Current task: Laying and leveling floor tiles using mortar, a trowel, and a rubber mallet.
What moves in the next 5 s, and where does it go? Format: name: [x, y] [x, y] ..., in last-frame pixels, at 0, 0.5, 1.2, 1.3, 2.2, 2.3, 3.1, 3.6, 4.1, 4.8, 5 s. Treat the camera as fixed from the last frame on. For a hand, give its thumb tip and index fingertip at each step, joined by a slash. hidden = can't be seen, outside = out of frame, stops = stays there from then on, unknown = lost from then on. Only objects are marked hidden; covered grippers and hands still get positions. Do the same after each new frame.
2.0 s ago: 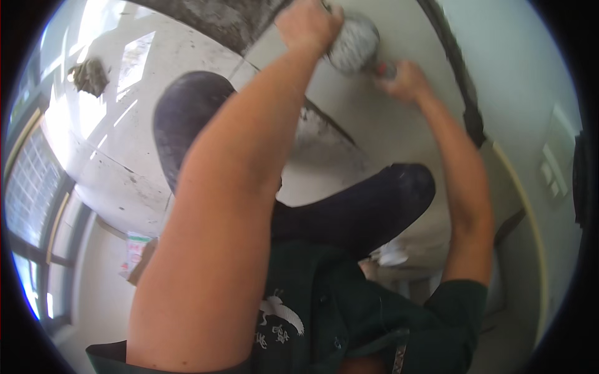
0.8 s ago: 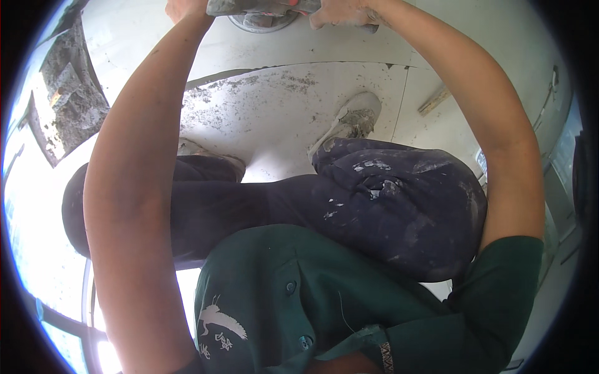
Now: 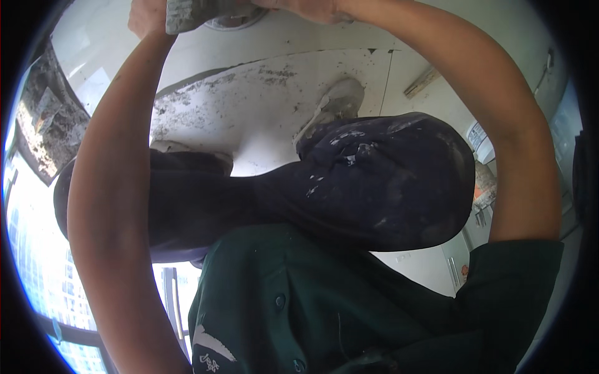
gray tile vibrator with round suction base: [223, 11] outside outside outside outside outside [230, 2] stops
left hand: outside outside outside outside outside outside [90, 121]/[80, 111] [103, 137]/[90, 121] [112, 133]/[90, 110] [139, 132]/[111, 125] [137, 132]/[110, 124]
right hand: [262, 3]/[304, 12] [258, 11]/[309, 15] [300, 5]/[324, 10] outside/[316, 4] outside [388, 33]/[412, 25] outside [326, 47]/[349, 11] [273, 50]/[312, 5] [270, 93]/[262, 54] [260, 102]/[247, 66]

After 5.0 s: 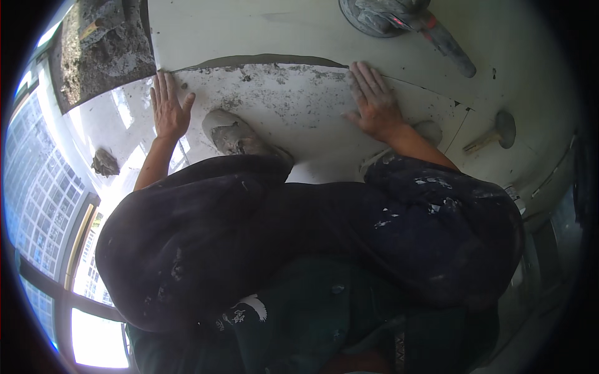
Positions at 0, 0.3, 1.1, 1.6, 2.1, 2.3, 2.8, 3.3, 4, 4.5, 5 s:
gray tile vibrator with round suction base: [388, 13] [388, 13] [388, 13] [361, 3] outside outside outside outside outside outside outside
left hand: [193, 93]/[166, 72] [193, 93]/[167, 71] [195, 84]/[172, 67] [195, 36]/[186, 13] outside outside outside outside outside outside outside
right hand: [347, 113]/[351, 73] [347, 116]/[345, 80] [421, 83]/[432, 52] [409, 45]/[425, 46] [411, 44]/[414, 42] [432, 27]/[430, 23] [451, 15]/[446, 16] [449, 0]/[455, 28] outside/[456, 31] stops

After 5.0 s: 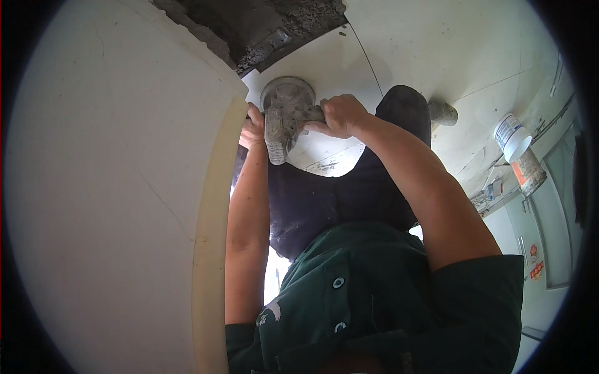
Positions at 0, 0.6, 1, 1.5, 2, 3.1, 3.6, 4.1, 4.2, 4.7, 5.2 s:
gray tile vibrator with round suction base: [285, 114] [286, 114] [287, 114] [286, 114] [287, 113] [287, 113] [288, 114] [281, 107] [280, 101] [280, 89] [281, 109]
rubber mallet with wooden handle: [443, 114] [443, 114] [443, 114] [443, 114] [443, 114] [443, 114] [443, 114] [443, 114] [443, 114] [443, 114] [443, 101]
left hand: [249, 104]/[245, 105] [253, 104]/[248, 105] [253, 105]/[248, 105] [248, 103]/[249, 107] [249, 104]/[248, 110] [246, 104]/[247, 109] [243, 99]/[237, 102] [239, 78]/[224, 80] [235, 74]/[222, 77] [240, 79]/[225, 75] [337, 141]/[332, 122]
right hand: [306, 128]/[334, 117] [306, 128]/[334, 115] [306, 128]/[335, 116] [307, 130]/[335, 117] [307, 130]/[334, 117] [307, 131]/[333, 118] [303, 126]/[331, 113] [316, 113]/[334, 93] [314, 112]/[330, 91] [409, 126]/[432, 123] [425, 123]/[424, 121]

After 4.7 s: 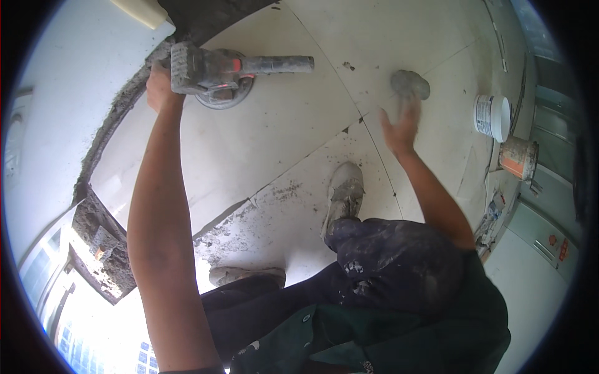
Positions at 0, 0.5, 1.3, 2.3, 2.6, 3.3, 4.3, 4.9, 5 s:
rubber mallet with wooden handle: [410, 86] [404, 76] [325, 105] [335, 108] [335, 108] [336, 105] [295, 137] [266, 157] [269, 151]
left hand: [177, 62]/[166, 64] [294, 157]/[281, 122] [297, 159]/[288, 106] [300, 152]/[288, 98] [303, 155]/[287, 102] [300, 154]/[292, 100] [241, 177]/[241, 143] [253, 251]/[239, 222] [260, 240]/[240, 212]
right hand: [378, 111]/[402, 92] [396, 109]/[396, 113] [335, 146]/[336, 151] [354, 110]/[371, 111] [327, 62]/[339, 52] [351, 141]/[349, 132] [330, 155]/[327, 142] [303, 163]/[299, 149] [307, 163]/[305, 150]

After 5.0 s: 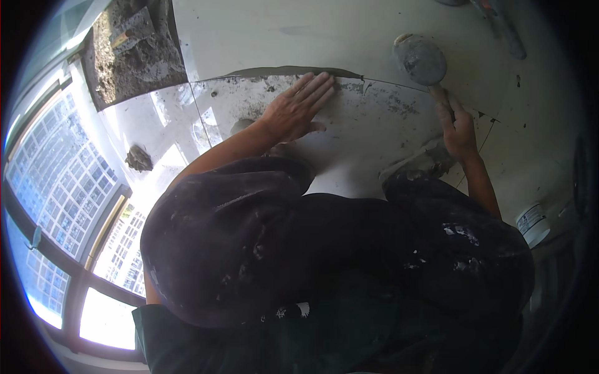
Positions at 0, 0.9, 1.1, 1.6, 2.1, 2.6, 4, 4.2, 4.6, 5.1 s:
rubber mallet with wooden handle: [424, 64] [336, 10] [275, 2] [235, 6] outside outside [218, 49] [220, 43] [224, 38] outside
left hand: [326, 129]/[331, 87] [200, 80]/[166, 72] [199, 79]/[160, 65] [203, 84]/[196, 32] [204, 81]/[196, 31] [200, 76]/[194, 28] [201, 76]/[196, 30] unknown
right hand: [438, 106]/[438, 93] [392, 59]/[385, 44] [333, 36]/[328, 19] [290, 21]/[295, 13] outside outside [260, 42]/[258, 29] [270, 39]/[271, 30] [270, 33]/[271, 22] outside

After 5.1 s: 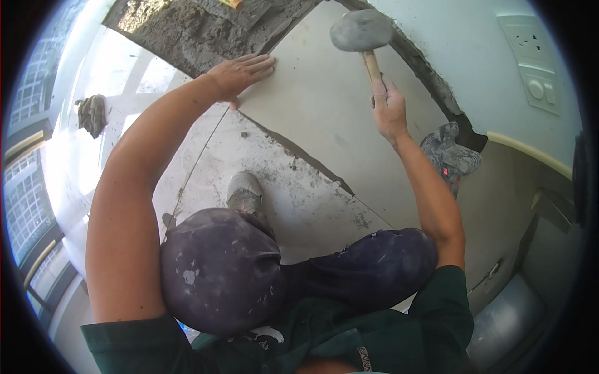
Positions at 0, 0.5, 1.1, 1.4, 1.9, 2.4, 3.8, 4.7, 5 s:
rubber mallet with wooden handle: [362, 36] [376, 42] [367, 55] [376, 71] [370, 62] [316, 88] [324, 23] [324, 33] [327, 38]
right hand: [371, 87]/[367, 91] [383, 82]/[379, 90] [375, 106]/[376, 105] [379, 120]/[380, 118] [379, 108]/[377, 105] [349, 126]/[352, 117] [349, 52]/[353, 62] [348, 68]/[352, 71] [352, 70]/[355, 74]

